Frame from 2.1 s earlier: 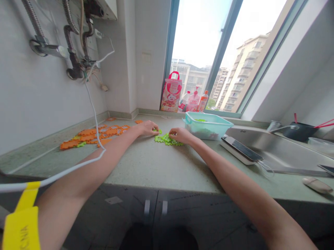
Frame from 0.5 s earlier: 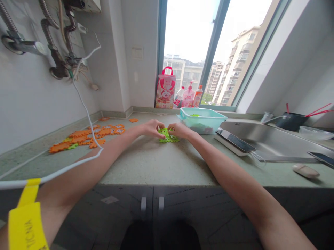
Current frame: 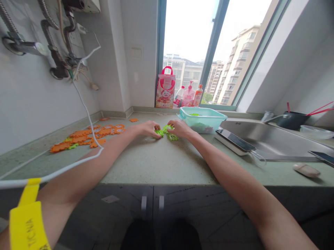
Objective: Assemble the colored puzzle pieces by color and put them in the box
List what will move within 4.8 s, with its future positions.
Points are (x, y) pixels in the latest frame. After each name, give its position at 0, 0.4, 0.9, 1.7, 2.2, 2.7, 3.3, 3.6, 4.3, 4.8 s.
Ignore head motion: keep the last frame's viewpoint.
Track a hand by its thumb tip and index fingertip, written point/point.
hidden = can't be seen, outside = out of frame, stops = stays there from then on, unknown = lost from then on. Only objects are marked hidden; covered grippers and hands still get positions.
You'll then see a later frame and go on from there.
bunch of green puzzle pieces: (166, 133) (167, 132) (167, 130) (172, 135) (164, 130) (164, 132) (165, 133) (164, 132) (168, 120) (190, 102)
left hand: (160, 138)/(159, 133) (154, 134)/(152, 128) (155, 134)/(152, 128) (154, 134)/(152, 128) (163, 140)/(163, 133) (165, 140)/(166, 132) (162, 140)/(163, 131) (162, 139)/(163, 131) (162, 140)/(162, 125) (162, 138)/(160, 133)
right hand: (168, 130)/(168, 126) (166, 134)/(167, 131) (165, 133)/(167, 126) (171, 140)/(171, 134) (164, 133)/(162, 128) (164, 135)/(163, 130) (167, 139)/(163, 131) (167, 138)/(163, 131) (169, 126)/(166, 118) (188, 106)/(191, 98)

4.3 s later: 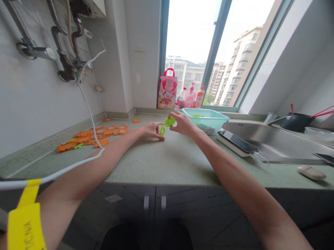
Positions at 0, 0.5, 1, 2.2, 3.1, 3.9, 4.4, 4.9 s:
bunch of green puzzle pieces: (170, 122) (192, 103) hidden (192, 114) stops
green puzzle piece: (162, 131) (166, 136) (166, 136) (169, 115) (188, 112) hidden hidden hidden
green puzzle piece: (79, 146) (79, 146) (79, 146) (79, 146) (79, 146) (79, 145) (80, 145) (112, 143)
left hand: (164, 140)/(164, 126) (164, 139)/(162, 134) (165, 139)/(162, 135) (164, 131)/(163, 121) (162, 134)/(160, 132) (109, 129)/(107, 125) (85, 132)/(83, 137) unknown
right hand: (171, 127)/(168, 119) (190, 107)/(193, 100) (182, 115)/(184, 112) (172, 120)/(170, 114) (183, 110)/(186, 108) (171, 124)/(166, 116) (169, 129)/(163, 121) (163, 131)/(158, 123)

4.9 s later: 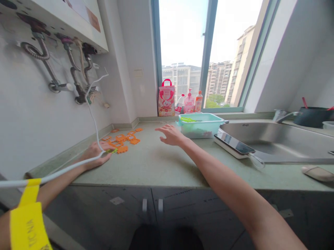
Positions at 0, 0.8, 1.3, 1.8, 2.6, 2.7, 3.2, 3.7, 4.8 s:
green puzzle piece: (116, 150) (155, 145) (160, 149) (155, 149) (191, 111) (185, 119) hidden hidden hidden
yellow puzzle piece: (88, 149) (88, 149) (88, 149) (88, 149) (88, 149) (88, 149) (139, 127) (167, 114) hidden
pile of orange puzzle pieces: (107, 144) (116, 141) stops
right hand: (161, 138)/(156, 130) (165, 142)/(163, 139) (157, 145)/(159, 144) (156, 156)/(153, 149) (189, 113)/(193, 110) (187, 116)/(191, 118) (169, 122)/(167, 114) (178, 115)/(176, 112) (178, 123)/(182, 116)

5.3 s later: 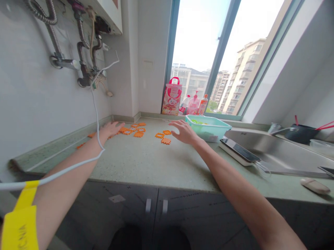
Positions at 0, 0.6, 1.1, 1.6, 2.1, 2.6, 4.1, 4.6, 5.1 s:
pile of orange puzzle pieces: (129, 131) (141, 133) (151, 136) (151, 137) stops
orange puzzle piece: hidden hidden hidden hidden hidden (173, 133) (167, 139) (175, 118) (189, 119)
left hand: (125, 123)/(119, 121) (141, 130)/(140, 126) (150, 128)/(149, 125) (129, 130)/(124, 128) (148, 133)/(148, 132) stops
right hand: (172, 131)/(169, 124) (165, 139)/(167, 131) (168, 140)/(168, 136) (175, 136)/(170, 135) (177, 138)/(175, 138) (172, 137)/(171, 131) (167, 144)/(165, 138) (174, 122)/(174, 114) (186, 121)/(191, 121)

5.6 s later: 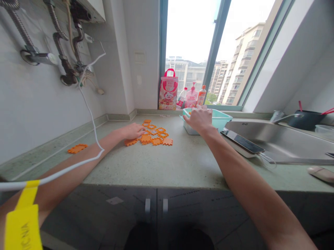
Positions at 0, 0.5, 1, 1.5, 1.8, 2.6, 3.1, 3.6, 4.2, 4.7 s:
small stack of orange puzzle pieces: (168, 142) (167, 140) (165, 135) (164, 136) (166, 136) stops
left hand: (145, 132)/(145, 132) (145, 132)/(145, 132) (145, 132)/(146, 132) (148, 133)/(150, 134) (155, 137)/(155, 135) stops
right hand: (183, 115)/(190, 112) (165, 146)/(165, 139) (165, 140)/(165, 133) (162, 141)/(163, 137) (164, 140)/(164, 137) (168, 140)/(164, 136) stops

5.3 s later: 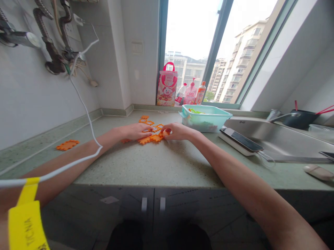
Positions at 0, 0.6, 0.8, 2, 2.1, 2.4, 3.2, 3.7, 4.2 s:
small stack of orange puzzle pieces: (165, 133) (165, 133) (165, 133) (165, 133) (165, 133) (165, 132) (164, 126) (172, 110) (199, 100)
right hand: (166, 138)/(161, 134) (166, 137)/(161, 133) (166, 137)/(162, 133) (166, 137)/(161, 133) (166, 137)/(161, 133) (166, 137)/(161, 133) (165, 129)/(163, 124) (171, 115)/(171, 108) (197, 103)/(201, 97)

